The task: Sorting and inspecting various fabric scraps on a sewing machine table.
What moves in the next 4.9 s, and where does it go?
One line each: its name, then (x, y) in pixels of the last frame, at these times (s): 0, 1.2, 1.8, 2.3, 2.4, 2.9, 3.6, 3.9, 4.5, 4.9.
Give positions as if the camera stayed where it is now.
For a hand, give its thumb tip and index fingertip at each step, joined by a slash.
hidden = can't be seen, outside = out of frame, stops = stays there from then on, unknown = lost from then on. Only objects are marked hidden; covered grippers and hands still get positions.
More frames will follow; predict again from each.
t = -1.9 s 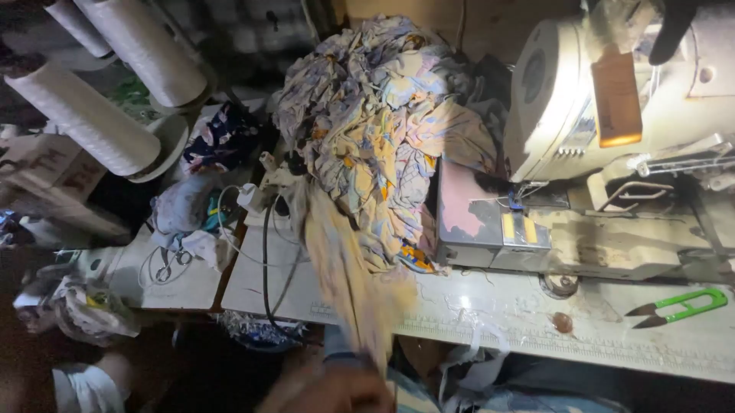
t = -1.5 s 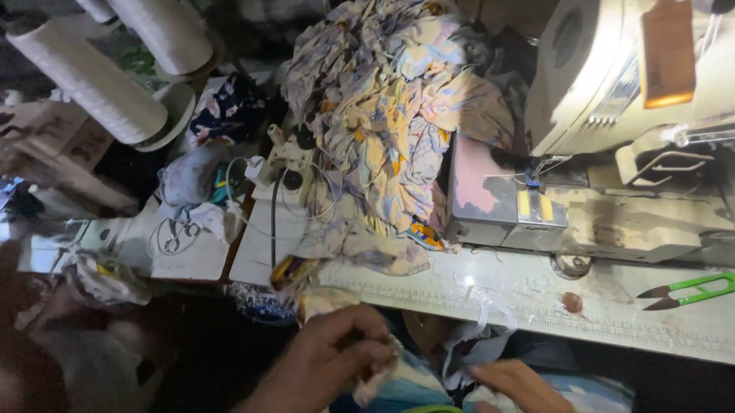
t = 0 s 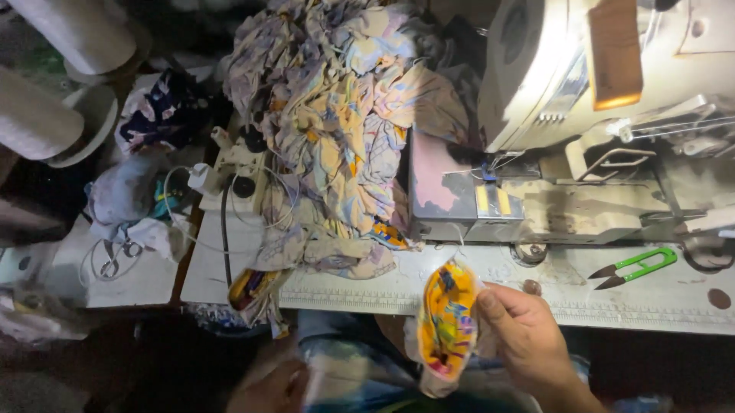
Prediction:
pastel patterned garment with orange inside: (446, 330) (359, 265) (357, 265) (360, 266) (359, 266) (361, 265) (363, 267) (360, 268) (363, 264) (368, 262)
green thread snips: (634, 267) (634, 267) (635, 282) (518, 308) (493, 303) (482, 282) (474, 267) (470, 256) (575, 258) (645, 259)
left hand: (326, 365)/(322, 352) (444, 327)/(447, 332) (403, 342)/(393, 338) (406, 360)/(419, 347) (404, 360)/(416, 342) (408, 367)/(417, 335) (433, 357)/(439, 322) (429, 360)/(435, 320) (458, 351)/(465, 296) (471, 360)/(479, 299)
right hand: (482, 296)/(456, 303) (490, 293)/(477, 252) (642, 298)/(628, 272) (508, 310)/(506, 282) (477, 303)/(480, 281) (472, 277)/(471, 284) (472, 274)/(479, 263) (470, 263)/(476, 260) (487, 337)/(488, 324) (491, 337)/(508, 292)

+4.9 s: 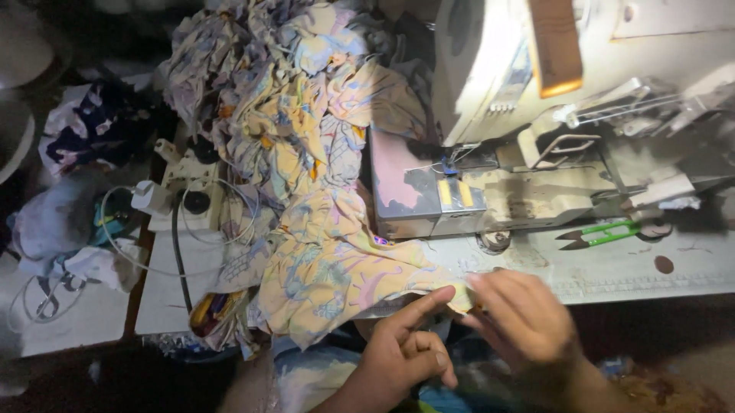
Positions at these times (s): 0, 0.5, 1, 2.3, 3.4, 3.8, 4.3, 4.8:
pastel patterned garment with orange inside: (336, 267) (245, 259) (345, 276) (343, 270) (338, 267) (341, 266) (393, 270) (412, 217)
left hand: (448, 354)/(450, 291) (290, 261)/(256, 230) (445, 356)/(421, 354) (381, 360)/(390, 338) (380, 354)/(375, 327) (387, 352)/(386, 321) (401, 193)/(397, 213) (435, 150)/(427, 149)
right hand: (465, 329)/(476, 282) (453, 350)/(453, 353) (441, 340)/(440, 343) (419, 337)/(417, 368) (414, 347)/(404, 320) (430, 339)/(418, 318) (437, 258)/(426, 278) (458, 226)/(449, 261)

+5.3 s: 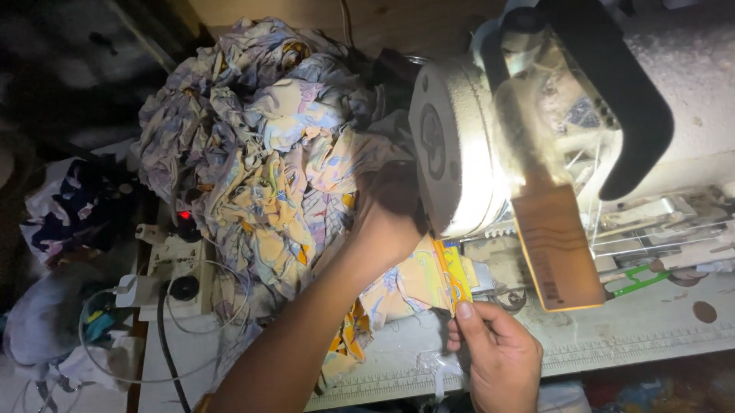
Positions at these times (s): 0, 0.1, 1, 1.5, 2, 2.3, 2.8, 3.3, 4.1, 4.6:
pastel patterned garment with orange inside: (400, 289) (398, 291) (402, 293) (401, 294) (375, 291) (365, 308) (365, 296) (360, 323) (422, 322) (412, 313)
left hand: (419, 200)/(426, 192) (420, 200)/(426, 193) (422, 203)/(427, 188) (418, 200)/(425, 181) (424, 228)/(411, 222) (420, 249)/(409, 258) (409, 239)/(406, 225) (418, 253)/(419, 249) (438, 294)/(439, 288) (434, 289)/(421, 275)
right hand: (462, 307)/(455, 311) (461, 308)/(455, 310) (452, 312)/(454, 293) (451, 303)/(456, 284) (470, 296)/(454, 272) (472, 285)/(445, 264) (456, 270)/(453, 279) (454, 272)/(451, 284) (452, 345)/(444, 340) (445, 342)/(437, 333)

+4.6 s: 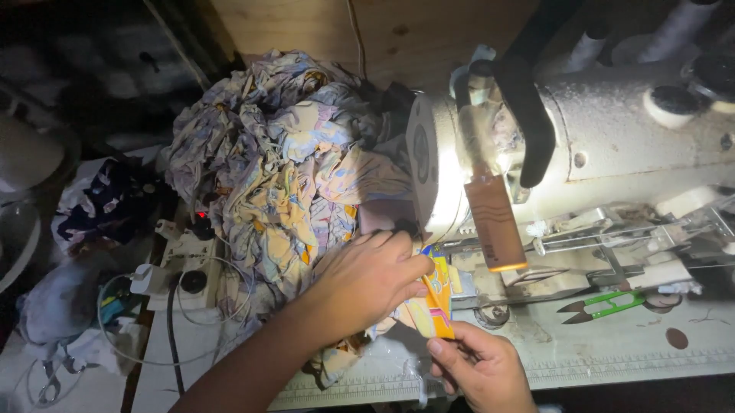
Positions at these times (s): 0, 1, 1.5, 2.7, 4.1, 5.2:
pastel patterned garment with orange inside: (404, 315) (360, 304) (359, 311) (375, 317) (425, 271) (403, 278)
left hand: (425, 291)/(414, 278) (406, 251)/(401, 255) (408, 252)/(415, 249) (415, 284)/(407, 271) (440, 318)/(426, 325) (439, 290)/(421, 286)
right hand: (433, 346)/(426, 339) (432, 310)/(425, 287) (442, 301)/(438, 303) (429, 338)/(426, 340) (448, 326)/(440, 307) (441, 315)/(443, 273)

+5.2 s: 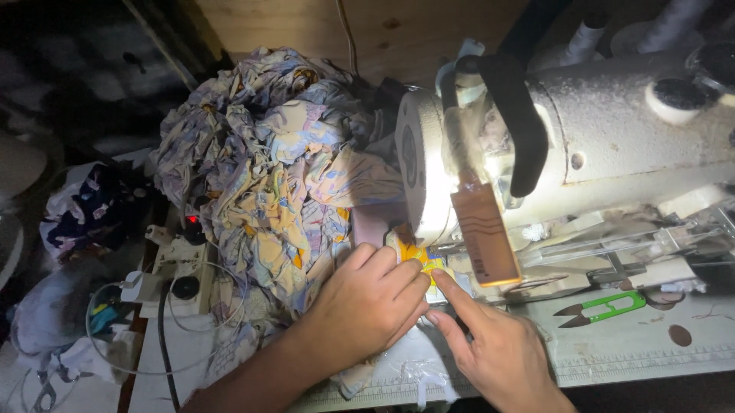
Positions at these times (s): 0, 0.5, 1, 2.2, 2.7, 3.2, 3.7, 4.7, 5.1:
pastel patterned garment with orange inside: (396, 281) (372, 344) (374, 333) (374, 336) (369, 339) (372, 365) (380, 360) (393, 347) (403, 329)
green thread snips: (601, 309) (601, 309) (601, 309) (408, 261) (429, 295) (438, 351) (421, 346) (431, 351) (428, 349)
left hand: (432, 295)/(413, 291) (411, 242)/(398, 253) (384, 239)/(391, 241) (374, 274)/(363, 287) (370, 294)/(361, 306) (399, 342)/(401, 332) (385, 342)/(377, 337) (368, 324)/(387, 322) (396, 351)/(404, 318)

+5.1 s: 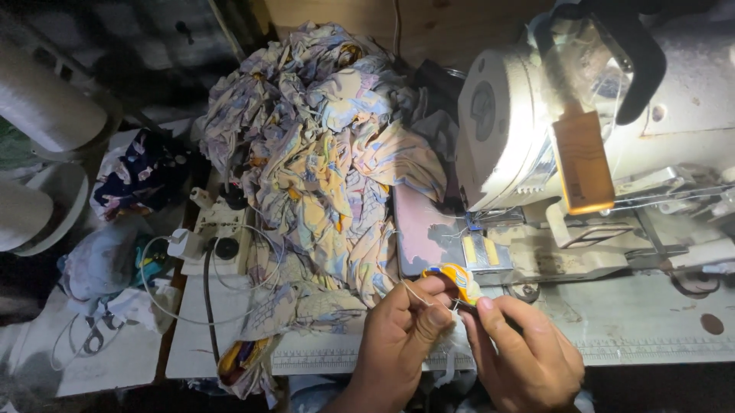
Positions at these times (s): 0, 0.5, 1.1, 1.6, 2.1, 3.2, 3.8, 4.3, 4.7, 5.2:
pastel patterned garment with orange inside: (448, 293) (404, 307) (334, 314) (353, 285) (351, 287) (353, 298) (350, 302) (356, 300) (343, 303) (366, 304)
green thread snips: (471, 312) (585, 316) (605, 314) (605, 314) (605, 314) (474, 410) (559, 319) (578, 306) stops
left hand: (444, 309)/(445, 285) (371, 283)/(386, 252) (211, 236)/(207, 217) (415, 391)/(402, 400) (437, 402)/(419, 394) outside/(452, 372) outside/(451, 355) outside/(459, 379) (333, 321)/(297, 285) outside/(446, 399)
right hand: (467, 308)/(483, 304) (562, 321)/(578, 296) (432, 364)/(439, 354) (452, 333)/(457, 319) (449, 379)/(456, 319) outside/(482, 409) (543, 334)/(542, 321) outside/(483, 383) outside (469, 390)/(466, 387)

